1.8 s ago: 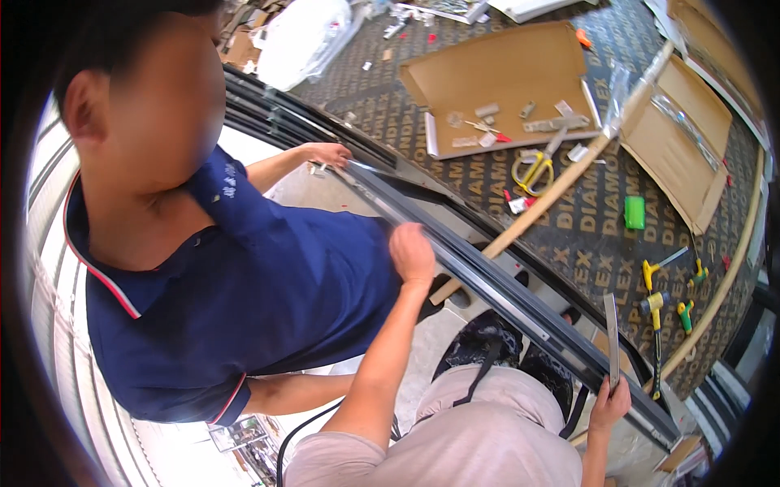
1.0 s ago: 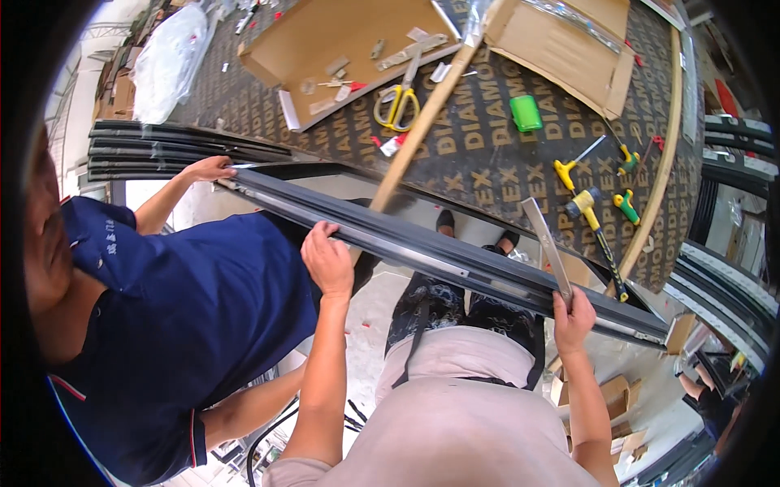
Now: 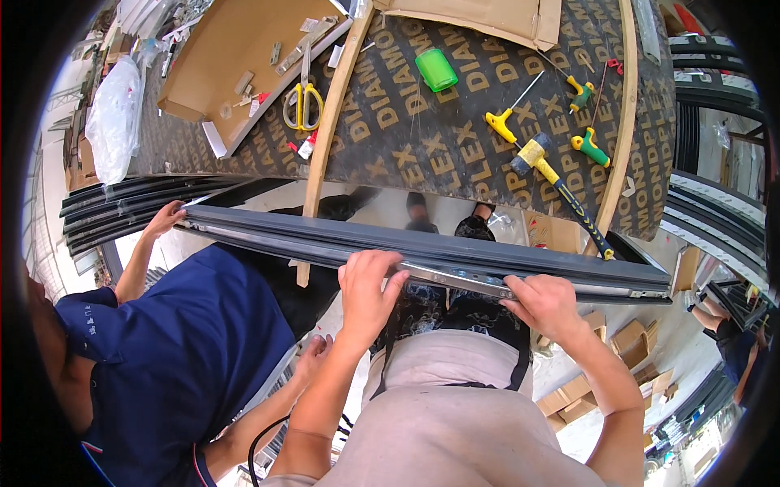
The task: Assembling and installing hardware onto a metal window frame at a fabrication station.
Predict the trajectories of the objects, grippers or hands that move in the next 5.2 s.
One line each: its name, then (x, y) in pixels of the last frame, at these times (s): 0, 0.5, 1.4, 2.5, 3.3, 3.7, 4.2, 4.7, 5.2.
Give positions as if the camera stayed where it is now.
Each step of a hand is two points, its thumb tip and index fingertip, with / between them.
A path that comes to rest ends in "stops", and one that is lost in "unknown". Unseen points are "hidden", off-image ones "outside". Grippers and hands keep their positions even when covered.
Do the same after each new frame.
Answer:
silver metal lock strip: (453, 280) (466, 285) (460, 283) (466, 290) (486, 282) (475, 278) (484, 273) (450, 267) (429, 277)
left hand: (404, 275)/(395, 258) (401, 283)/(394, 272) (396, 277)/(393, 263) (398, 296)/(399, 284) (421, 278)/(423, 269) (425, 278)/(419, 267) (434, 275)/(428, 264) (389, 273)/(381, 263) (369, 283)/(359, 282)
right hand: (506, 304)/(510, 283) (532, 304)/(532, 286) (532, 303)/(530, 277) (529, 305)/(531, 287) (554, 299)/(553, 285) (543, 293)/(543, 286) (550, 300)/(549, 292) (528, 282)/(529, 271) (498, 295)/(515, 284)

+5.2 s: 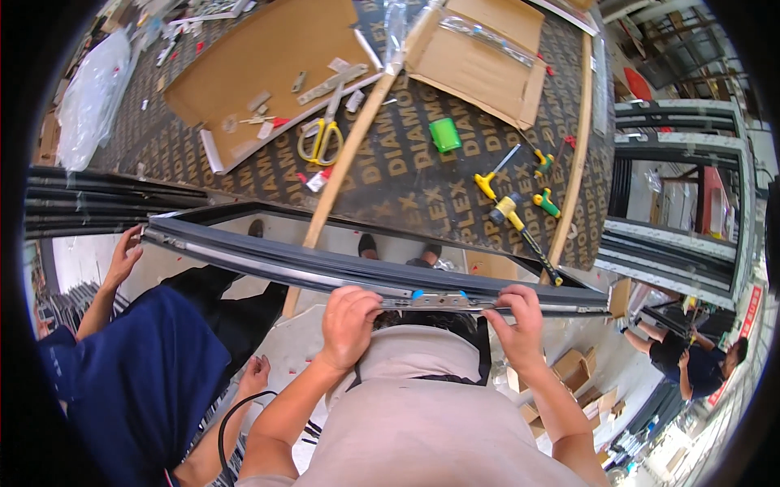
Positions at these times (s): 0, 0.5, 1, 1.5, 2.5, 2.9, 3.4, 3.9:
silver metal lock strip: (433, 302) (434, 303) (426, 303) (421, 301) (451, 310) (447, 311) (447, 318) (445, 331)
left hand: (378, 309)/(376, 306) (380, 306)/(378, 303) (371, 311)/(371, 304) (367, 310)/(368, 302) (399, 307)/(402, 295) (397, 308)/(398, 296) (395, 321)/(393, 304) (395, 330)/(390, 312)
right hand: (485, 315)/(499, 304) (475, 320)/(486, 306) (471, 319)/(482, 304) (471, 318)/(477, 304) (499, 321)/(502, 313) (497, 321)/(501, 318) (505, 329)/(508, 314) (520, 346)/(517, 331)

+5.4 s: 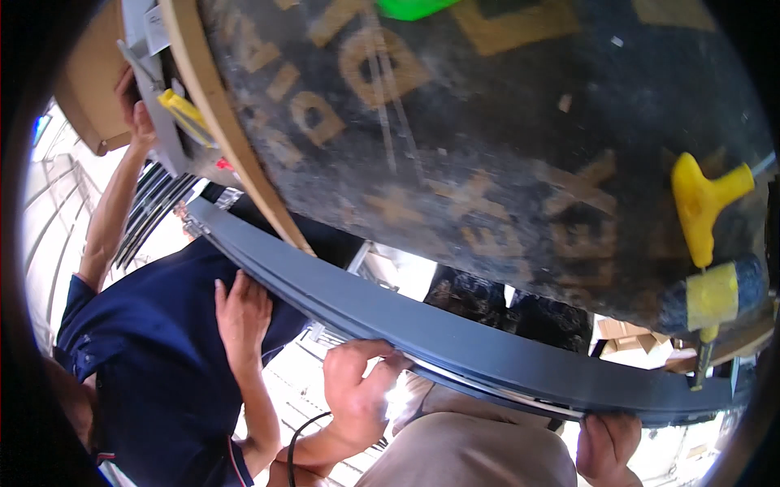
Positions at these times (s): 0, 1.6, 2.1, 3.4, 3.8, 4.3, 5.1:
silver metal lock strip: (490, 390) (504, 393) (502, 396) (450, 353) (447, 324) (481, 324) (529, 336)
yellow and black rubber mallet: (709, 319) (709, 319) (709, 319) (709, 319) (709, 319) (709, 319) (668, 399)
left hand: (397, 376)/(402, 361) (443, 382)/(449, 382) (440, 387)/(446, 387) (358, 317)/(352, 309) (380, 305)/(354, 293) (415, 309)/(390, 307) (476, 320)/(477, 319)
right hand: (582, 423)/(592, 415) (713, 411)/(720, 409) (714, 410)/(718, 405) (543, 387)/(551, 388) (564, 358)/(562, 366) (565, 346)/(574, 354) (689, 246)/(717, 233)

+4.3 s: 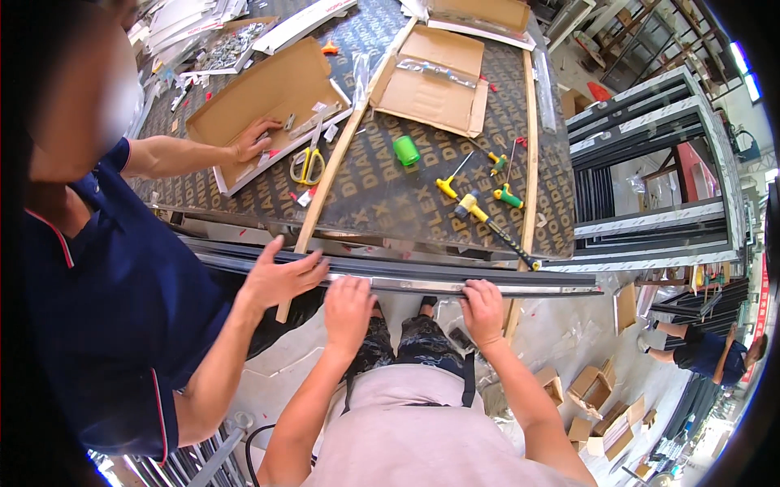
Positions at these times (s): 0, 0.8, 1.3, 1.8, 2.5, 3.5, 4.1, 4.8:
silver metal lock strip: (414, 286) (440, 288) (437, 287) (445, 286) (440, 286) (439, 292) (434, 286) (432, 284)
green and yellow T-handle hex key: (508, 196) (508, 196) (508, 196) (508, 196) (503, 190) (515, 299) (509, 309) (486, 287)
left hand: (374, 299)/(366, 282) (410, 296)/(412, 282) (408, 295)/(411, 281) (418, 297)/(422, 278) (416, 298)/(416, 278) (443, 302)/(442, 280) (439, 298)/(444, 281) (466, 295)/(466, 286)
right hand: (462, 301)/(466, 289) (488, 239)/(491, 223) (502, 211)/(502, 203) (366, 186)/(367, 184) (511, 197)/(503, 184) (516, 306)/(513, 293) (517, 308)/(510, 298) (473, 292)/(489, 286)

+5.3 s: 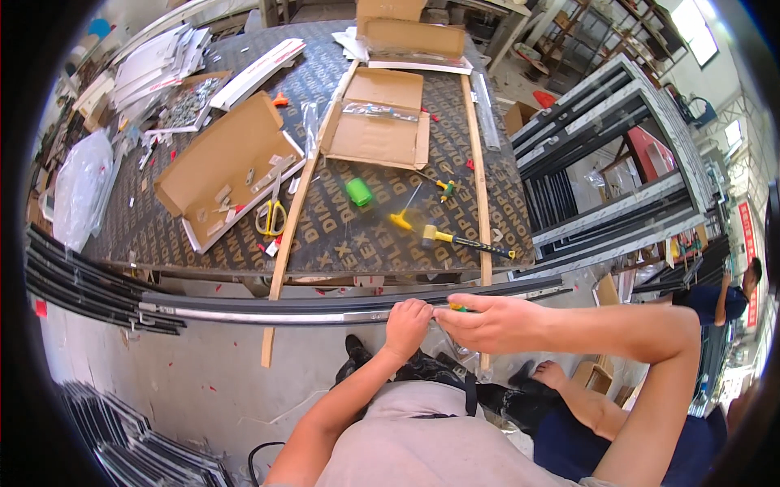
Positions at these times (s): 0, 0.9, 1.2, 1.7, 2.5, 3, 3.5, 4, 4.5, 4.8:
silver metal lock strip: (408, 315) hidden hidden (412, 313) hidden hidden (356, 319) stops
green and yellow T-handle hex key: (459, 308) (420, 339) (418, 309) (470, 289) (485, 330) hidden hidden hidden (449, 328) (448, 340)
left hand: (430, 318)/(430, 310) (420, 316)/(418, 304) (404, 316)/(402, 305) (422, 314)/(419, 308) (424, 320)/(430, 310) (396, 309)/(398, 302) (342, 305)/(352, 277) (350, 335)/(367, 309) stops
right hand: (474, 332)/(456, 325) (411, 347)/(407, 334) (391, 331)/(394, 319) (432, 272)/(429, 280) (436, 336)/(438, 288) (412, 320)/(417, 308) (435, 322)/(447, 322) (434, 318)/(448, 320) (451, 311)/(460, 320) (445, 325)/(460, 326)

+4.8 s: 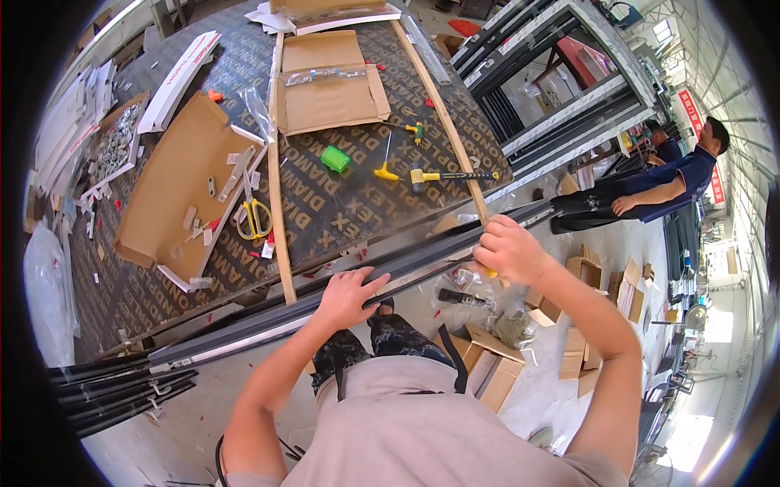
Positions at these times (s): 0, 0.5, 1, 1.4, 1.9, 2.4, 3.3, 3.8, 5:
green and yellow T-handle hex key: (491, 270) (477, 304) (457, 299) (423, 300) (418, 291) hidden hidden hidden (457, 264)
left hand: (374, 306)/(388, 276) (378, 306)/(395, 282) (378, 307)/(393, 282) (372, 307)/(387, 282) (402, 292)/(411, 274) (395, 292)/(397, 277) (399, 283)/(401, 275) (382, 291)/(376, 260) (400, 276)/(397, 264)
right hand: (475, 259)/(491, 255) (453, 301)/(469, 294) (441, 296)/(459, 293) (424, 302)/(426, 290) (431, 262)/(423, 271) (409, 308)/(405, 295) (416, 293)/(416, 282) (398, 282)/(407, 275) (440, 285)/(447, 273)

